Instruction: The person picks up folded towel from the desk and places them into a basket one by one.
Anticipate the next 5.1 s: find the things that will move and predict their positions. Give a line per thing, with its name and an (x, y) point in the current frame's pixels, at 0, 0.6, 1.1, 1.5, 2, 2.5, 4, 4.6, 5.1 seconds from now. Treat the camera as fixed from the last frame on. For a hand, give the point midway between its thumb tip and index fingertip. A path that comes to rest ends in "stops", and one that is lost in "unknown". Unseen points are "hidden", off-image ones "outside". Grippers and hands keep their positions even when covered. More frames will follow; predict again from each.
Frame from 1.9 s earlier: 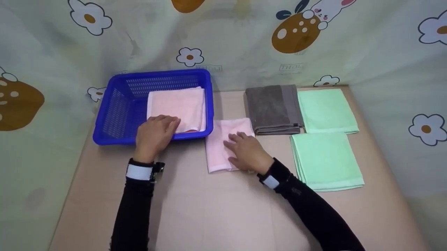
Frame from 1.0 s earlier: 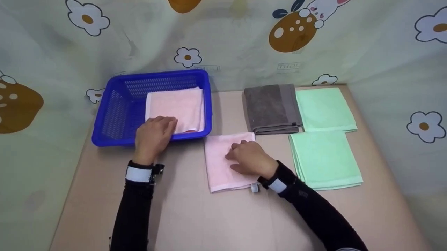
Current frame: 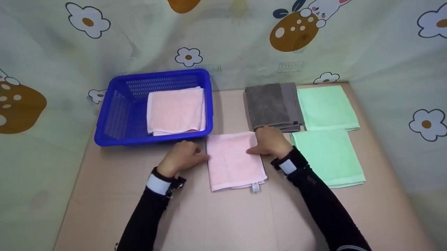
folded pink towel: (235, 161) (236, 162) (239, 163) (238, 152) (225, 138) (198, 119) (178, 108) stops
left hand: (200, 161) (211, 159) (214, 157) (211, 150) (199, 132) (173, 116) (161, 116) (166, 119) (165, 121)
right hand: (251, 151) (249, 153) (253, 151) (258, 141) (249, 134) (219, 115) (195, 101) (193, 114) (194, 115)

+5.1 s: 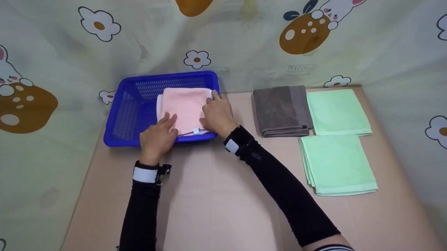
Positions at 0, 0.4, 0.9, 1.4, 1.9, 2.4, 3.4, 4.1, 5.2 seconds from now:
folded gray towel: (282, 111) (282, 111) (282, 111) (282, 111) (281, 111) (280, 112) (249, 126) (250, 126) (250, 131)
left hand: (173, 123) (173, 122) (173, 121) (174, 121) (173, 121) (174, 121) (173, 121) (181, 116) (201, 125)
right hand: (202, 118) (202, 117) (207, 106) (259, 96) (275, 109) (272, 112) (241, 126) (249, 118) (260, 119)

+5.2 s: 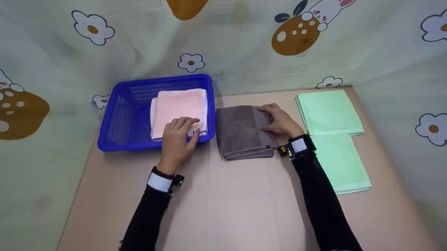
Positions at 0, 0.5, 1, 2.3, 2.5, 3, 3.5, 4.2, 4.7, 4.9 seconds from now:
folded gray towel: (246, 132) (246, 153) (247, 165) (249, 166) (251, 166) (254, 161) (241, 140) (210, 115) (178, 104) (171, 105)
left hand: (197, 127) (196, 128) (198, 126) (223, 152) (225, 153) (229, 147) (208, 135) (186, 118) (152, 106) (146, 107)
right hand: (255, 120) (256, 142) (257, 150) (259, 151) (261, 152) (268, 148) (259, 124) (237, 88) (203, 79) (193, 82)

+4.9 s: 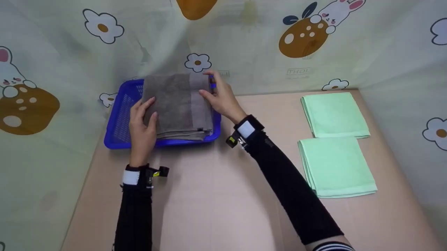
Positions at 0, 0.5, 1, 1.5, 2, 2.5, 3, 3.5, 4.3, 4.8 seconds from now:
folded green towel: (337, 167) (337, 167) (337, 167) (337, 167) (337, 167) (337, 167) (337, 167) (337, 167) (333, 166) (300, 172)
left hand: (153, 107) (162, 115) (164, 117) (164, 119) (163, 118) (163, 118) (163, 118) (163, 117) (161, 124) (162, 123)
right hand: (199, 83) (195, 91) (196, 96) (197, 99) (198, 99) (200, 99) (239, 109) (332, 127) (338, 146) (304, 149)

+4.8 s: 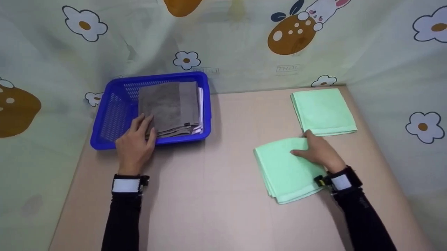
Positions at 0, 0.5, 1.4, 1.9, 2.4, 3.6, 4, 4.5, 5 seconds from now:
folded green towel: (290, 169) (260, 159) (241, 163) (237, 163) (237, 164) (239, 165) (237, 164) (238, 162) (242, 160)
left hand: (151, 123) (151, 123) (151, 123) (150, 124) (156, 123) (220, 157) (220, 158) (217, 160) (216, 154)
right hand: (294, 146) (266, 138) (253, 149) (248, 146) (248, 147) (248, 150) (250, 153) (250, 152) (257, 152)

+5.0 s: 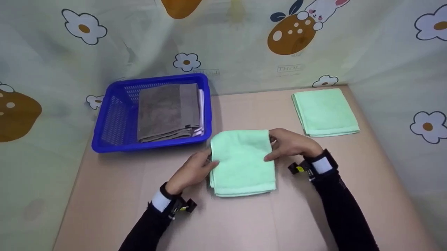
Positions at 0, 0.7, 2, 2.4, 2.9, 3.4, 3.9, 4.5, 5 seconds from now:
folded green towel: (242, 162) (233, 147) (172, 105) stops
left hand: (216, 156) (200, 143) (148, 114) (143, 114) (151, 118) stops
right hand: (257, 153) (251, 142) (193, 103) (188, 104) (188, 107) (189, 108) (190, 107) (233, 115) (316, 98)

